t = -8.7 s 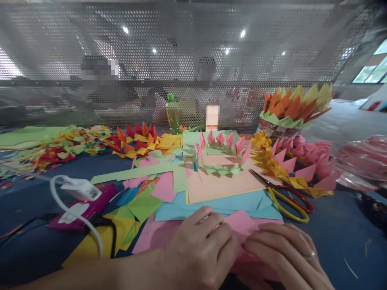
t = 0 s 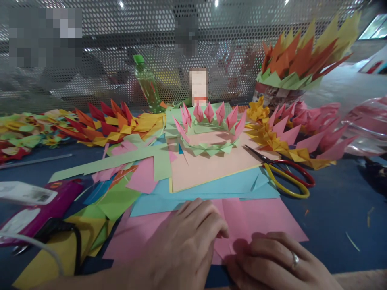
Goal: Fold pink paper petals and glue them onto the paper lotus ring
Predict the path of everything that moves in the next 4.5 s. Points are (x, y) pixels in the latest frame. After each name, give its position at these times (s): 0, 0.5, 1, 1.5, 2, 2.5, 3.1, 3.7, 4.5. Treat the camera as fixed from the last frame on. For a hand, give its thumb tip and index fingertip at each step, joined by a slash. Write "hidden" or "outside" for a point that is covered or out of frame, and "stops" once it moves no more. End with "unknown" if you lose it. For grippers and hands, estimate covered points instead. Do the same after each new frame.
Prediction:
small pink paper sheet (petal): (231, 227) (228, 228) (226, 228) (225, 232) (227, 234) (226, 231) (204, 186) (202, 186) (218, 236)

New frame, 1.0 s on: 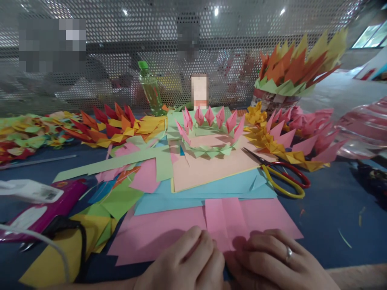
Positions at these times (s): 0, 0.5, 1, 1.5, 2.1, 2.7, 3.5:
small pink paper sheet (petal): (226, 226) (225, 229) (227, 231) (226, 228) (205, 185) (203, 185) (219, 233)
left hand: (218, 265)/(218, 257) (205, 245)/(212, 250) (197, 216)/(210, 221) (194, 206)/(207, 205) (203, 182)/(194, 192) (202, 182)/(194, 190) (214, 223)/(218, 199)
right hand: (246, 257)/(226, 259) (246, 271)/(229, 264) (245, 215)/(228, 191) (238, 211)/(220, 197) (211, 179)/(209, 170) (235, 190)/(215, 198) (240, 259)/(223, 243)

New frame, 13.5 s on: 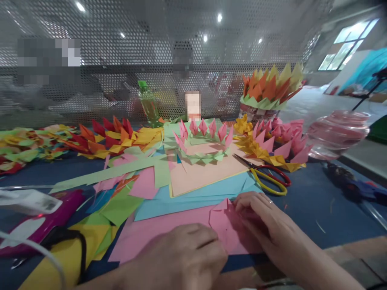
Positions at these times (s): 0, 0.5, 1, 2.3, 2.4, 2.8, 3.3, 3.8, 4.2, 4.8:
small pink paper sheet (petal): (226, 226) (223, 232) (213, 215) (202, 190) (205, 191) (228, 225) (232, 224) (230, 224) (231, 223) (231, 220)
left hand: (218, 277)/(227, 274) (203, 232)/(226, 232) (204, 207)/(215, 204) (212, 199)/(203, 204) (213, 206)/(207, 209) (211, 228)/(218, 230) (224, 253)/(229, 252) (224, 252)/(233, 250) (221, 248)/(233, 240) (233, 264)/(234, 242)
right hand: (249, 217)/(240, 217) (234, 207)/(231, 206) (219, 213)/(220, 204) (212, 207)/(209, 203) (218, 201)/(210, 211) (250, 228)/(239, 237) (243, 239)/(244, 242) (242, 221)/(249, 234) stops

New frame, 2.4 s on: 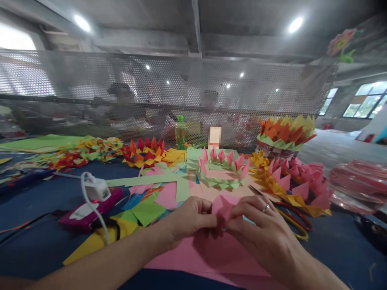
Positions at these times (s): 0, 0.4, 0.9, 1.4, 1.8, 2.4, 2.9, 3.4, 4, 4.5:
small pink paper sheet (petal): (223, 209) (242, 249) (246, 253) (244, 253) (244, 252) (245, 249) (247, 252) (247, 251) (254, 254) (252, 246)
left hand: (230, 223)/(222, 229) (227, 243)/(233, 248) (238, 276)/(242, 281) (237, 274)/(247, 279) (235, 268)/(247, 267) outside/(248, 272) (247, 289)/(243, 276) outside/(241, 278) outside/(245, 285) (217, 249)/(250, 235)
right hand: (234, 222)/(227, 228) (265, 263)/(253, 270) (258, 277)/(259, 280) (257, 256)/(264, 272) (261, 260)/(265, 273) (258, 258)/(263, 271) (271, 265)/(263, 260) (272, 256)/(260, 251) (276, 253)/(266, 254) (276, 284)/(246, 264)

